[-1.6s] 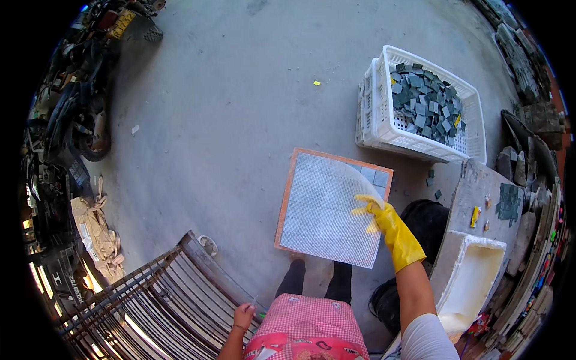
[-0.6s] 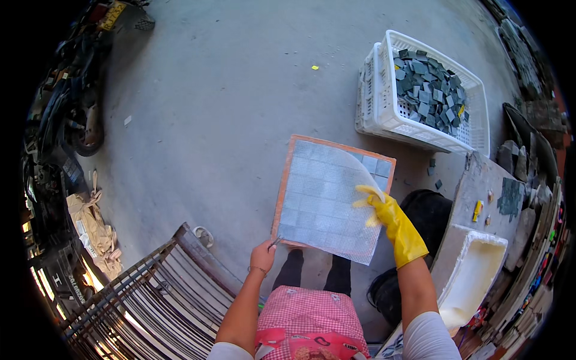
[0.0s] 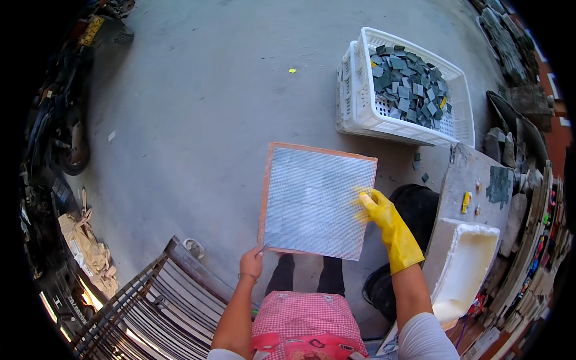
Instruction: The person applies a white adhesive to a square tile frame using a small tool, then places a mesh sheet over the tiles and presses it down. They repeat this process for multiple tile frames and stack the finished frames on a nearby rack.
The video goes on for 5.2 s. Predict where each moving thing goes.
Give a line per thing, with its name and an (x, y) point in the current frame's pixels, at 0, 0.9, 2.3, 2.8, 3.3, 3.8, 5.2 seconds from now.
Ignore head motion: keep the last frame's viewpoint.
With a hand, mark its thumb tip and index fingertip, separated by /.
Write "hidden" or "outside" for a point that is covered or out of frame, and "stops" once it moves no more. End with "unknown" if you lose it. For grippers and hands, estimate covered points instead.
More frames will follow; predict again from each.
small metal tweezers: (262, 249) (259, 251) (215, 278) (225, 275) (233, 276) (241, 278) (252, 284)
left hand: (260, 252)/(261, 251) (257, 255)/(258, 255) (216, 282)/(220, 281) (225, 280)/(228, 279) (232, 279)/(236, 280) (241, 281)/(244, 281) (254, 286)/(257, 287)
right hand: (366, 196)/(364, 191) (350, 181)/(363, 162) (288, 213)/(284, 192) (282, 214)/(277, 195) (286, 273)/(274, 258) (314, 269)/(307, 253) (291, 249)/(287, 229)

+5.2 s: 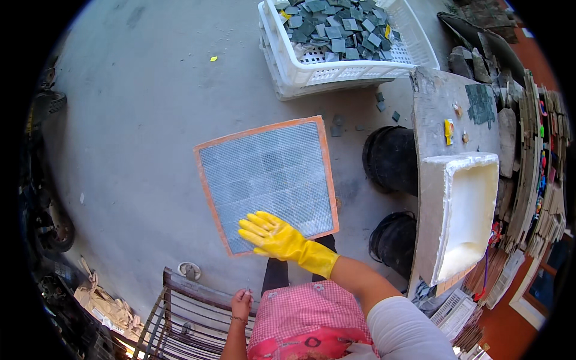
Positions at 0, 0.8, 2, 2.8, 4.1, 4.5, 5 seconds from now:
left hand: (248, 291)/(252, 291) (250, 303)/(254, 303) (245, 299)/(248, 299) (237, 299)/(241, 298) (250, 272)/(255, 269) (266, 250)/(271, 245) (257, 263)/(266, 254)
right hand: (259, 249)/(246, 231) (229, 238)/(223, 215) (310, 250)/(303, 236) (309, 198)/(302, 210) (315, 140)/(299, 144) (378, 211)/(361, 207) (397, 199)/(378, 197)

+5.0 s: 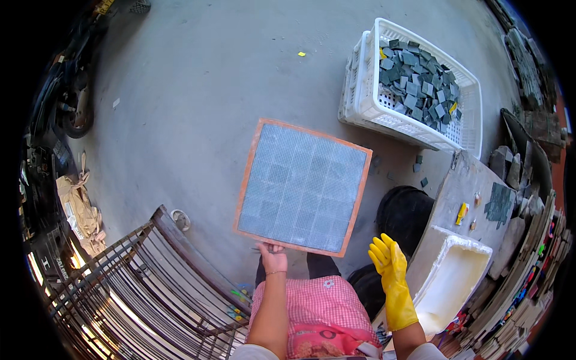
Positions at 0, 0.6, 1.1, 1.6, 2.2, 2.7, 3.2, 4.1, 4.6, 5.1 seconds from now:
orange-edged square tile board: (302, 188) (300, 196) (187, 297) hidden hidden hidden hidden hidden hidden hidden
white mesh sheet: (302, 188) (300, 196) (187, 297) hidden hidden hidden hidden hidden hidden hidden
small metal tweezers: hidden hidden hidden hidden hidden hidden hidden hidden (252, 290) (419, 288)
left hand: (254, 243)/(267, 239) (289, 235)/(286, 230) (214, 323)/(214, 326) outside outside outside outside/(91, 357) (73, 318)/(70, 306) (248, 289)/(255, 287) (419, 289)/(415, 284)
right hand: (400, 244)/(385, 237) (426, 236)/(411, 224) (463, 184)/(441, 162) (425, 98)/(361, 68) (343, 50)/(283, 43) (112, 153)/(152, 108) (193, 170)/(188, 152) (435, 268)/(421, 239) (421, 322)/(419, 302) (429, 352)/(432, 339)

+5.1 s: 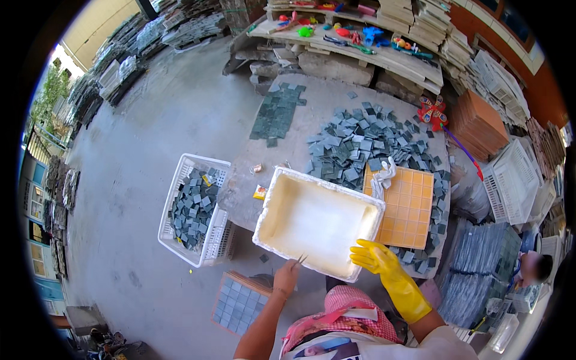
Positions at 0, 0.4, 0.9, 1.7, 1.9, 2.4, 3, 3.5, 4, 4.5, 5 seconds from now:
small metal tweezers: (301, 260) (336, 223) (344, 218) (342, 218) (328, 221) (279, 274) (261, 293) (268, 288) (266, 288) (267, 291) (269, 285)
left hand: (296, 264)/(296, 264) (332, 224)/(327, 227) (340, 220)/(337, 222) (336, 220)/(334, 222) (324, 224)/(322, 227) (275, 285)/(278, 287) (261, 298)/(266, 300) (267, 294)/(272, 297) (267, 295)/(272, 296) (266, 295)/(272, 298) (269, 290)/(275, 292)
right hand: (377, 248)/(362, 242) (388, 242)/(373, 244) (391, 231)/(376, 233) (383, 230)/(369, 234) (360, 230)/(353, 230) (357, 254)/(360, 251) (343, 246)/(342, 252) (343, 246)/(345, 245) (319, 239)/(315, 240) (317, 251)/(315, 250) (334, 259)/(335, 259)

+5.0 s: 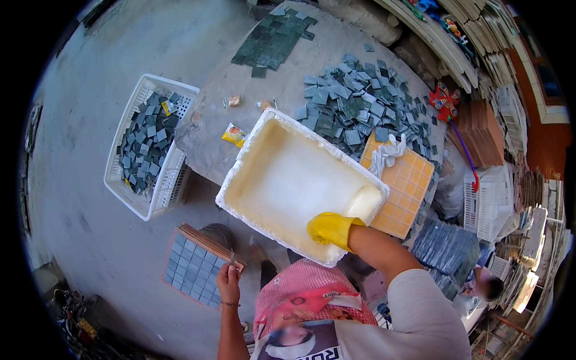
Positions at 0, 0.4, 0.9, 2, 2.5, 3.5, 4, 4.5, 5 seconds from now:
small metal tweezers: (232, 258) (238, 250) (237, 250) (328, 198) (335, 203) (324, 189) (327, 185) (320, 192) (283, 201)
white mesh sheet: hidden hidden hidden hidden hidden hidden hidden (338, 190) (326, 182)
left hand: (233, 264)/(239, 267) (237, 257)/(244, 260) (235, 258)/(242, 261) (324, 202)/(318, 204) (329, 204)/(325, 206) (320, 191)/(317, 193) (320, 188)/(317, 191) (311, 194)/(310, 197) (275, 209)/(274, 213)
right hand: (307, 229)/(307, 228) (264, 194)/(258, 196) (336, 175)/(331, 171) (394, 226)/(381, 221) (390, 225)/(379, 221) (364, 232)/(358, 223) (365, 229)/(360, 220) (357, 229)/(362, 213) (318, 204)/(321, 193)

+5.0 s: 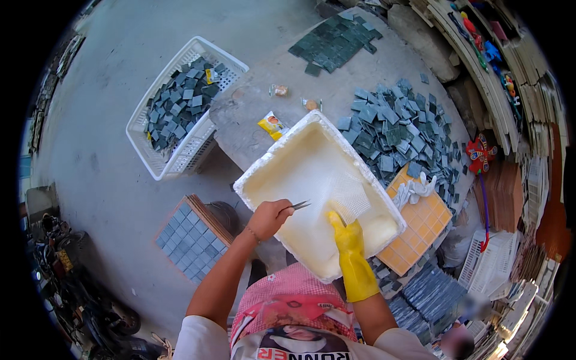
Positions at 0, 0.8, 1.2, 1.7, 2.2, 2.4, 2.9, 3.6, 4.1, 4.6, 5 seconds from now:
small metal tweezers: (300, 205) (195, 292) (197, 302) hidden hidden hidden hidden hidden hidden hidden hidden
white mesh sheet: (347, 198) (240, 253) (131, 279) (174, 263) (191, 252) (192, 250) (194, 248) (193, 248) (185, 250) stops
left hand: (289, 211)/(287, 214) (195, 296)/(200, 299) (196, 305)/(202, 307) (230, 327)/(236, 328) (251, 331)/(257, 332) (251, 331)/(256, 332) (250, 330)/(256, 331) (252, 330)/(256, 331) (248, 329)/(253, 330) (245, 327)/(250, 328) (241, 324)/(246, 326)
right hand: (332, 218)/(338, 207) (261, 253)/(258, 236) (127, 281)/(132, 265) (173, 248)/(173, 246) (192, 234)/(192, 236) (192, 233)/(192, 234) (195, 232)/(195, 234) (195, 233)/(195, 234) (182, 241)/(190, 234) (195, 224)/(201, 217) (172, 247)/(162, 234)

